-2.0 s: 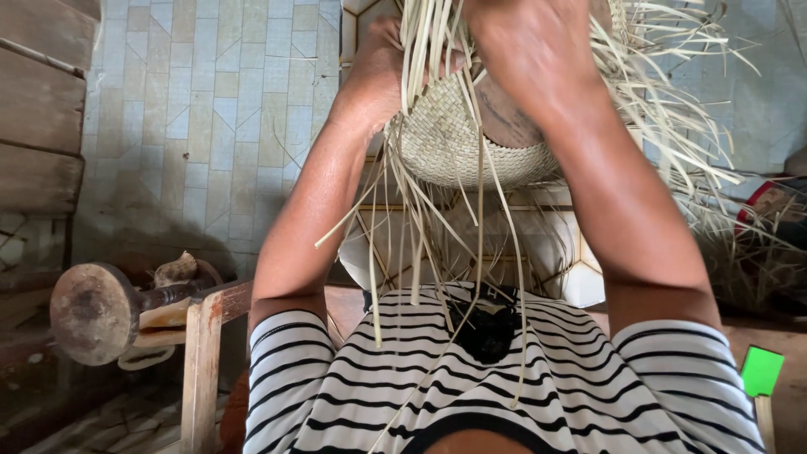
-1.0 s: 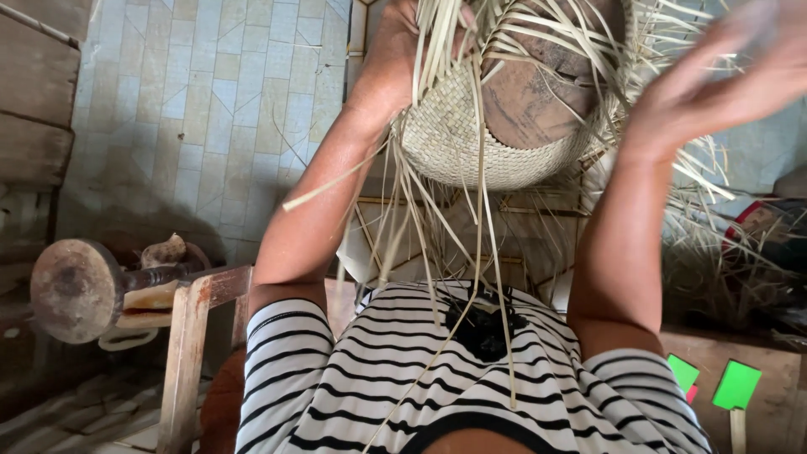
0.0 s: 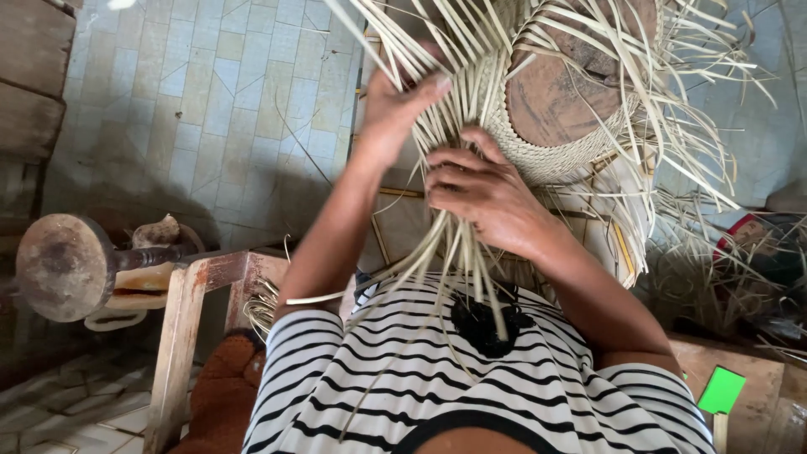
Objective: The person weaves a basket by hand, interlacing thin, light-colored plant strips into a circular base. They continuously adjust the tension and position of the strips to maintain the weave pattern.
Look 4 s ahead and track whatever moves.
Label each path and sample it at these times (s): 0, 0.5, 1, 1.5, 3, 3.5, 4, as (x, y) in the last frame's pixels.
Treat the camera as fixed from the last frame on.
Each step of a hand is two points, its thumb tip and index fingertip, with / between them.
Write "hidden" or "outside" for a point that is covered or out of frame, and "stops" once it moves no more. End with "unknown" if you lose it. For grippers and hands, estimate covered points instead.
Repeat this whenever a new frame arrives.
partly woven straw basket: (542, 95) (541, 86) (541, 90) (540, 84) (544, 49) (552, 48) (572, 41)
left hand: (441, 75)/(436, 57) (479, 139)/(458, 115) (449, 167)/(488, 158) (498, 153)/(478, 119) (527, 18)/outside (513, 19)/outside (521, 4)/outside
right hand: (433, 196)/(433, 205) (503, 223)/(497, 227) (714, 195)/(702, 185) (605, 58)/(603, 47) outside outside (440, 69)/(430, 99)

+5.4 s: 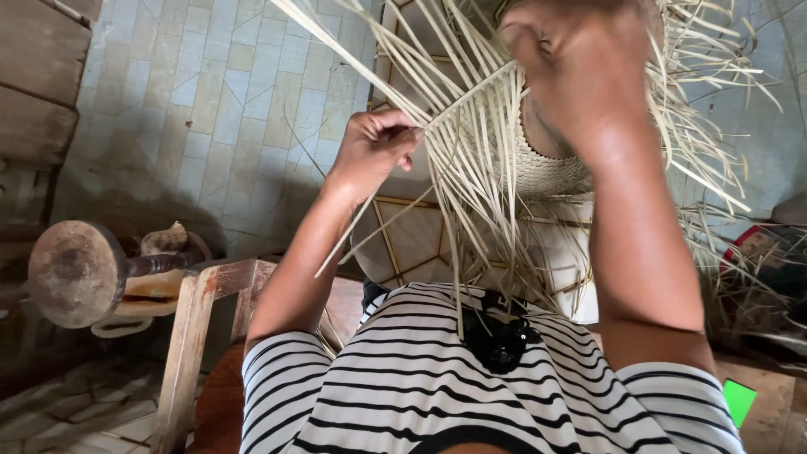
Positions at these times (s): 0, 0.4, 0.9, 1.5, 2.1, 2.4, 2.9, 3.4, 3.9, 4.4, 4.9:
partly woven straw basket: (536, 107) (538, 105) (540, 103) (521, 105) (519, 105) (519, 101) (519, 97) (525, 91) (524, 84) stops
left hand: (423, 139)/(429, 128) (418, 141)/(426, 149) (412, 137)/(422, 138) (407, 134)/(415, 134) (407, 133)/(413, 135) (406, 134)/(416, 129) (400, 135)/(413, 129) (408, 127)/(406, 121) (409, 128)/(411, 113) (411, 116)/(408, 116) (402, 118)/(403, 112)
right hand: (501, 45)/(495, 59) (496, 48)/(492, 55) (537, 12)/(561, 24) (504, 128)/(531, 54) (520, 112)/(474, 69) (528, 106)/(420, 96) (414, 107)/(396, 108) (399, 106)/(395, 109) (432, 130)/(396, 132) (377, 104)/(387, 82) (437, 141)/(413, 127)

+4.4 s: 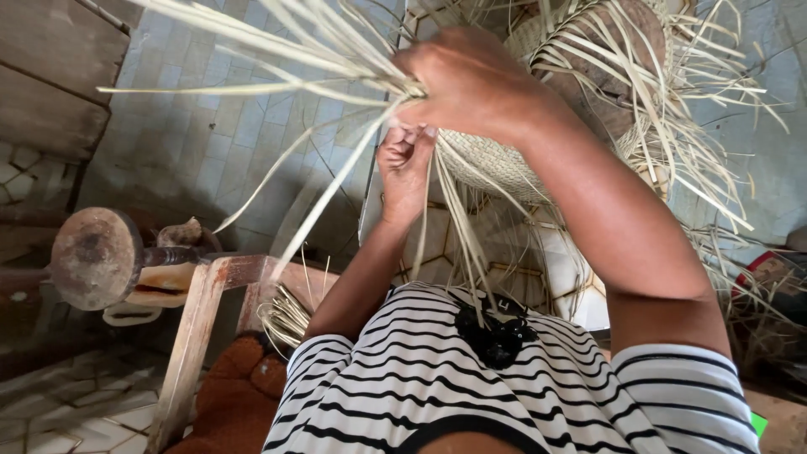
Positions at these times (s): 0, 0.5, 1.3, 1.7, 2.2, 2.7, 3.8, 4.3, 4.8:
left hand: (433, 131)/(430, 131) (424, 133)/(425, 127) (424, 127)/(419, 123) (442, 130)/(444, 123) (438, 130)/(433, 130) (447, 128)/(443, 145) (448, 128)/(452, 120) (444, 125)/(434, 97) (461, 117)/(455, 92)
right hand: (402, 118)/(413, 99) (456, 155)/(434, 141) (433, 125)/(426, 119) (458, 111)/(453, 135) (439, 119)/(442, 118) (433, 84)/(420, 93) (457, 106)/(460, 122) (455, 116)/(446, 108) (445, 85)/(448, 86)

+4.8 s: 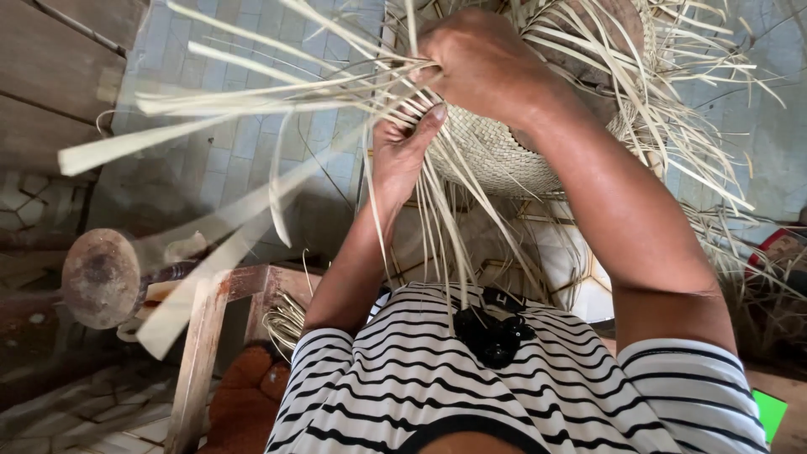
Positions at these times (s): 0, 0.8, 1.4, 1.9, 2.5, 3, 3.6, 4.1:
left hand: (443, 111)/(436, 87) (450, 108)/(441, 85) (440, 95)/(439, 74) (447, 103)/(446, 85) (449, 92)/(437, 76) (444, 112)/(424, 98) (453, 90)/(453, 74) (454, 89)/(449, 74)
right hand: (422, 80)/(426, 81) (420, 62)/(424, 77) (437, 76)/(447, 89) (433, 54)/(440, 58) (430, 56)/(438, 68) (438, 44)/(444, 53) (470, 85)/(457, 94) (464, 62)/(448, 62)

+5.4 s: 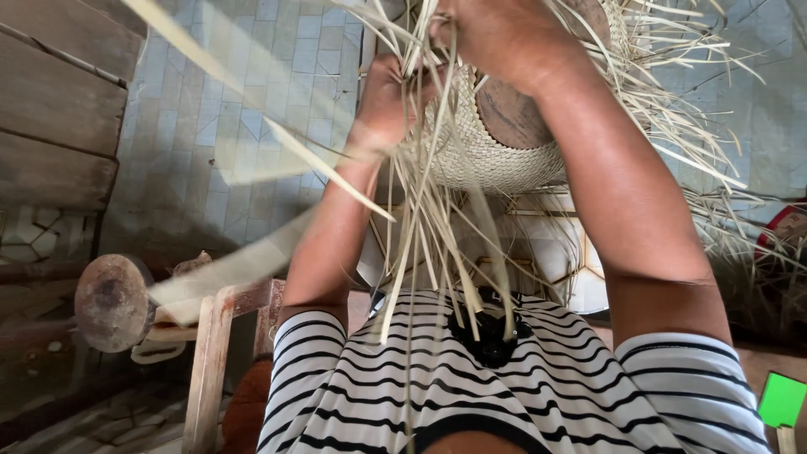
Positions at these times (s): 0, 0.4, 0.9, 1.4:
left hand: (447, 76)/(441, 90) (451, 74)/(445, 56) (456, 70)/(456, 62) (453, 70)/(447, 45)
right hand: (446, 38)/(446, 54) (457, 59)/(444, 71) (448, 38)/(445, 57) (456, 45)/(458, 50)

